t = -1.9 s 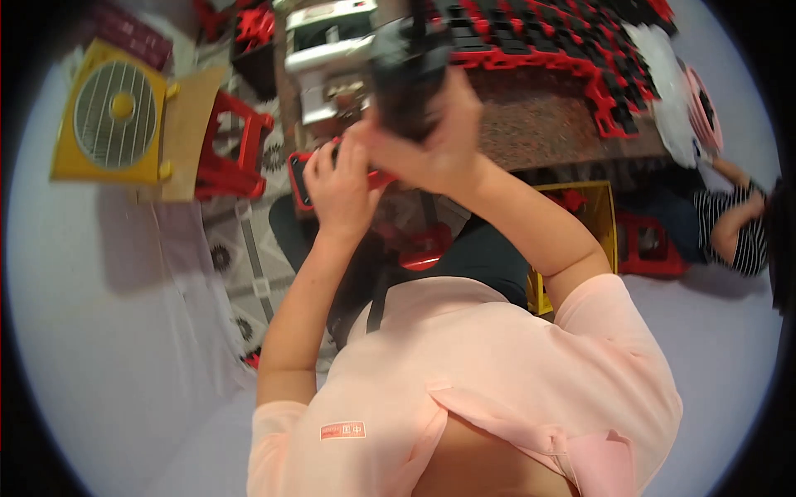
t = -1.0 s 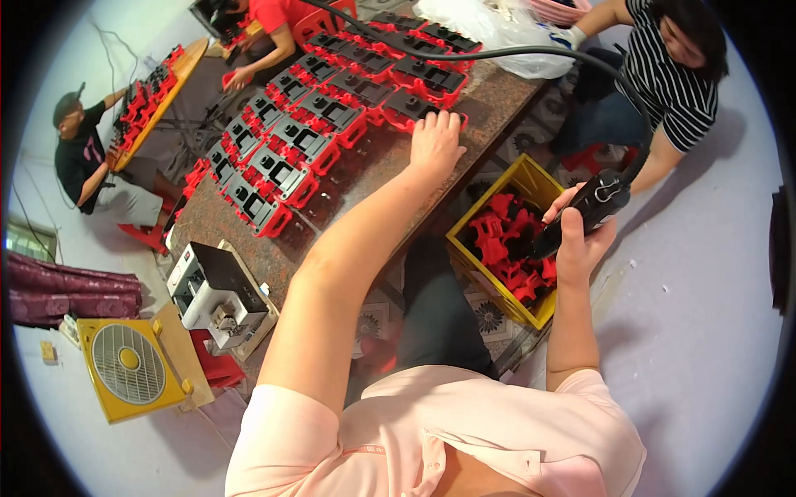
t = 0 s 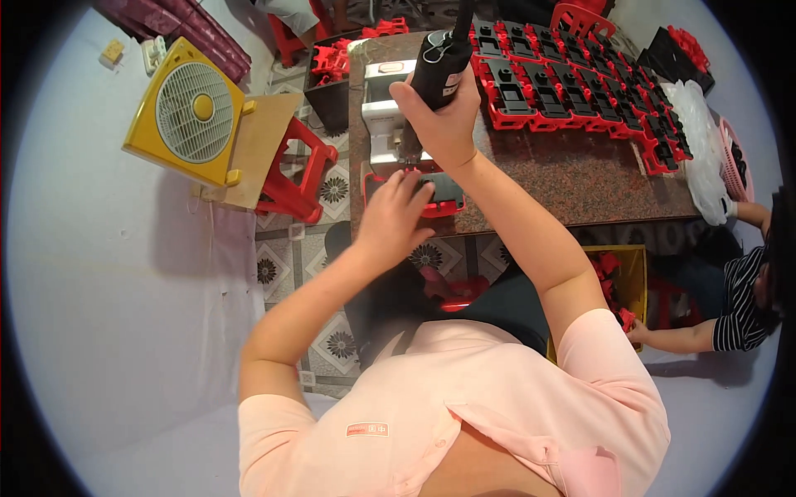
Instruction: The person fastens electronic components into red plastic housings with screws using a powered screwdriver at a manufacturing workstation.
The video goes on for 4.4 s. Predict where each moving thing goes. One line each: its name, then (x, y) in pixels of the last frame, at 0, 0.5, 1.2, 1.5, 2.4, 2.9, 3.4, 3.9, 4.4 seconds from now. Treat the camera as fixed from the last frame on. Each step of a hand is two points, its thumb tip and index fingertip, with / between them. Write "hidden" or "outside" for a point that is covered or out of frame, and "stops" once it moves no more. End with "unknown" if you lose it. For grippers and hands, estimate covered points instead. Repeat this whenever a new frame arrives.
black electric screwdriver: (438, 72) (418, 80) (384, 98) (370, 102) (397, 105) (373, 136) (407, 45) (421, 82) (394, 105)
red and black plastic housing: (415, 195) (388, 181) (388, 194) (386, 195) (395, 197) (380, 199) (394, 191) (396, 189) (393, 198)
left hand: (411, 221)/(423, 190) (423, 204)/(444, 173) (446, 202)/(456, 186) (447, 201)/(457, 185) (447, 205)/(460, 181) (468, 189)/(450, 176) (446, 206)/(458, 182) stops
right hand: (384, 90)/(417, 63) (377, 88)/(403, 71) (347, 102)/(365, 87) (326, 120)/(349, 87) (370, 81)/(384, 78) (342, 155)/(349, 128) (380, 9)/(405, 3) (380, 88)/(404, 66) (369, 72)/(386, 70)

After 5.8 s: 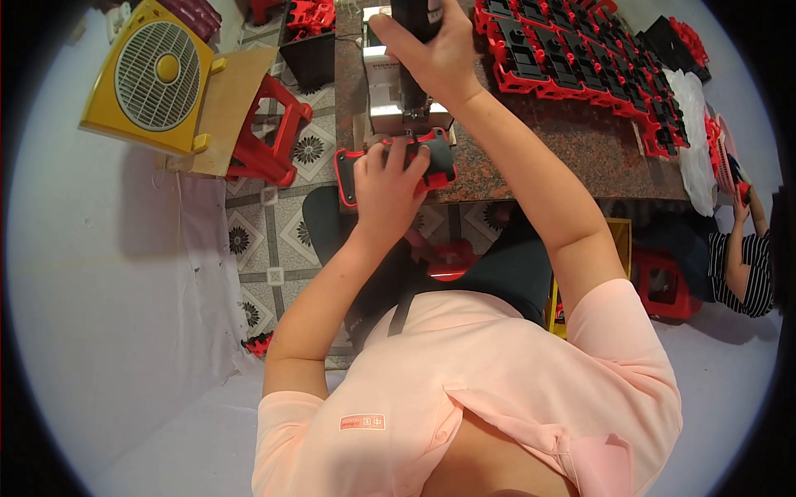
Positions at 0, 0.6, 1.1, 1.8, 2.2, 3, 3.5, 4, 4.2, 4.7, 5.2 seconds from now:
black electric screwdriver: (417, 31) (478, 49) (443, 46) (448, 34) (425, 38) (534, 97) (532, 97) (550, 130) (694, 214) (676, 274) (665, 252)
red and black plastic housing: (394, 168) (393, 168) (390, 168) (392, 166) (393, 166) (390, 164) (385, 166) (365, 164) (508, 186) hidden hidden
left hand: (419, 186)/(427, 150) (415, 187)/(421, 147) (413, 186)/(419, 149) (415, 183)/(421, 147) (416, 183)/(422, 147) (414, 182)/(419, 145) (409, 183)/(416, 147) (404, 174)/(408, 143) (495, 205)/(528, 176) (616, 203)/(637, 182) (639, 169)/(651, 157)
right hand: (372, 12)/outside (449, 18)/(470, 19) (405, 33)/(418, 6) (406, 6)/outside outside (487, 110)/(497, 62) (474, 113)/(490, 66) (510, 172)/(541, 105) (662, 210)/(698, 200) (673, 257)/(681, 260) (659, 238)/(667, 238)

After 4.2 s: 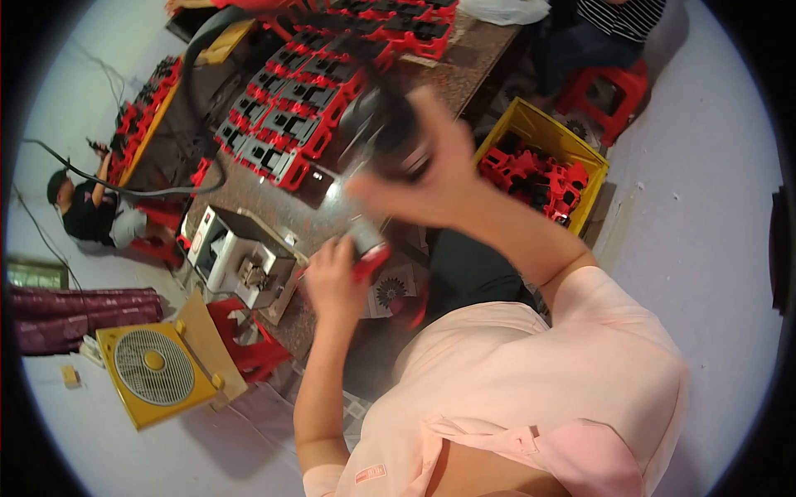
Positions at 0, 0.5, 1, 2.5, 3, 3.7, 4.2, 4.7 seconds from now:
black electric screwdriver: (383, 134) (550, 113) (526, 109) (199, 253) (198, 264) (196, 261) (200, 256) (191, 271)
red and black plastic housing: (417, 37) (417, 37) (431, 51) (293, 282) (303, 287) stops
left hand: (363, 271)/(350, 236) (454, 135)/(446, 99) (443, 85)/(436, 65) (315, 280)/(303, 252) (333, 279)/(308, 257) stops
right hand: (344, 199)/(367, 123) (526, 110)/(540, 97) (506, 109)/(516, 97) (192, 275)/(187, 254) (182, 284)/(184, 259) (187, 286)/(186, 259) (191, 276)/(189, 258) (179, 294)/(177, 267)

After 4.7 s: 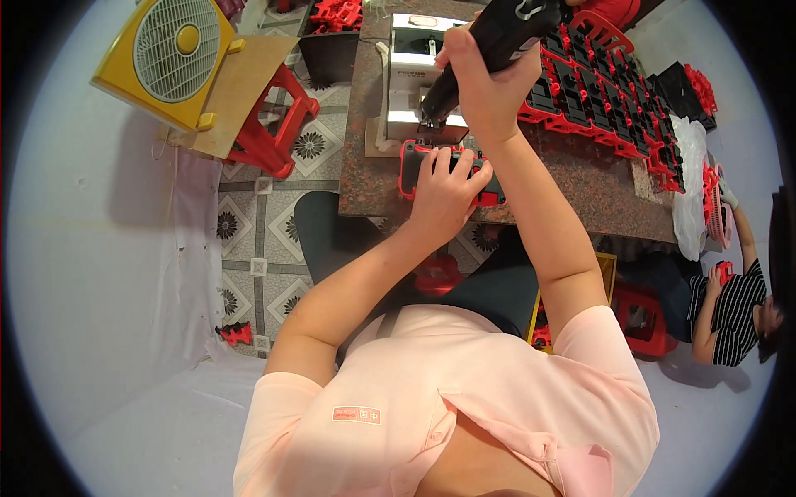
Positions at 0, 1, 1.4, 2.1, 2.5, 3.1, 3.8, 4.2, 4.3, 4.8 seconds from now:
black electric screwdriver: (485, 50) (470, 61) (463, 62) (490, 62) (459, 46) (471, 54) (477, 77) (471, 91) stops
red and black plastic housing: (451, 174) (455, 175) (451, 175) (458, 174) (453, 174) (453, 169) (447, 158) stops
left hand: (468, 195)/(487, 166) (470, 192)/(489, 167) (469, 192)/(488, 168) (466, 191)/(484, 165) (469, 193)/(488, 163) (468, 186)/(488, 161) (479, 171)/(484, 142) (491, 163)/(485, 135) stops
right hand: (436, 32)/(472, 23) (455, 25)/(463, 43) (426, 40)/(446, 45) (448, 34)/(455, 45) (426, 29)/(451, 27) (435, 40)/(460, 34) (442, 54)/(460, 42) (446, 70)/(455, 54) (446, 68)/(454, 54) (437, 73)/(451, 58)

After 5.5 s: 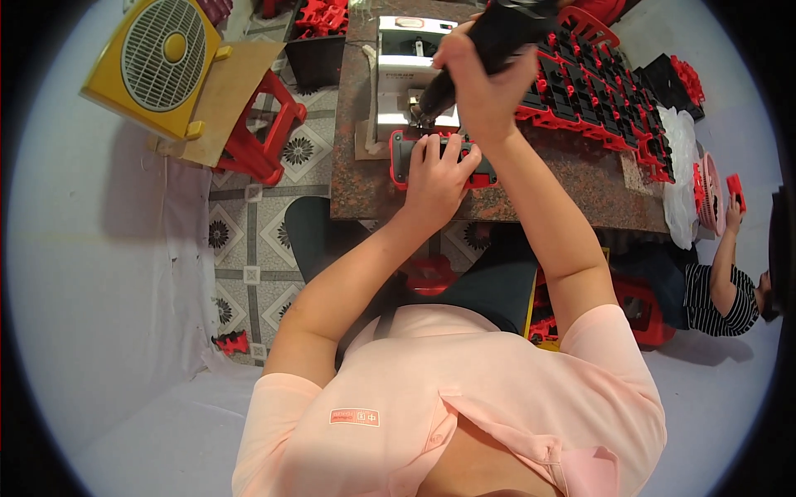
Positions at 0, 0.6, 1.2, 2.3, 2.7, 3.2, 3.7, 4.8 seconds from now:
black electric screwdriver: (483, 50) (476, 45) (508, 61) (485, 55) (546, 114) (525, 109) (621, 171) (640, 211)
red and black plastic housing: (442, 162) (403, 162) (408, 163) (399, 172) (396, 164) (394, 164) (403, 167) hidden
red and black plastic housing: (536, 91) (536, 91) (536, 91) (536, 91) (536, 91) (536, 91) (536, 91) (471, 162)
left hand: (460, 181)/(476, 150) (432, 180)/(441, 145) (430, 179)/(442, 144) (418, 189)/(427, 155) (420, 180)/(430, 145) (418, 180)/(429, 145) (423, 184)/(446, 151) (390, 198)/(412, 191)
right hand: (444, 36)/(459, 29) (435, 17)/(463, 13) (479, 43)/(500, 42) (457, 13)/(471, 28) (521, 98)/(527, 75) (483, 96)/(499, 75) (589, 160)/(618, 140) (638, 208)/(646, 177)

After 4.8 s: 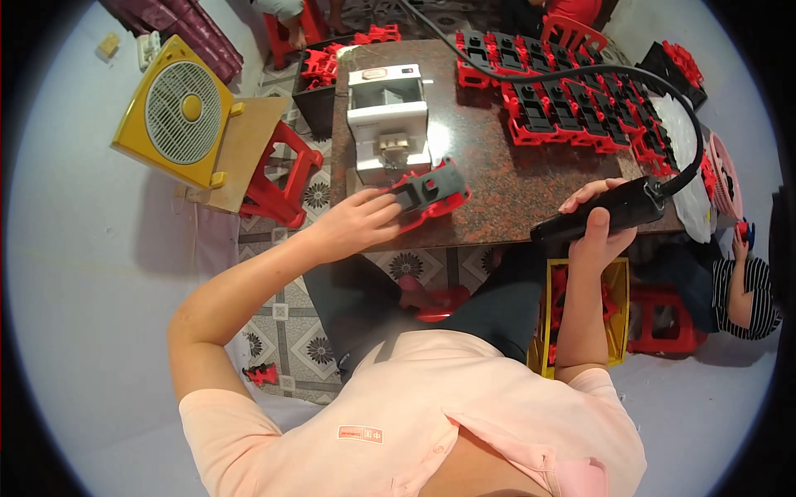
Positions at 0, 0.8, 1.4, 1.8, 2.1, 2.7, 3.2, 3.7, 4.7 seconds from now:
black electric screwdriver: (603, 211) (565, 183) (413, 83) (404, 84) (374, 90) (359, 93) (411, 79) (379, 96) (348, 138)
red and black plastic housing: (427, 195) (395, 171) (395, 200) (397, 194) (398, 194) (392, 192) (396, 190) (396, 198) (382, 199)
left hand: (377, 234)/(395, 226) (414, 188)/(428, 169) (413, 222)/(429, 188) (432, 213)/(433, 174) (435, 214)/(435, 176) (436, 213)/(436, 180) (434, 210)/(435, 173) (433, 214)/(435, 176) (439, 193)/(432, 172)
right hand: (596, 208)/(610, 174) (552, 182)/(566, 141) (373, 82)/(404, 67) (369, 60)/(394, 54) (337, 86)/(362, 73) (319, 104)/(347, 80) (380, 66)/(396, 61) (360, 56)/(374, 72) (309, 170)/(322, 124)

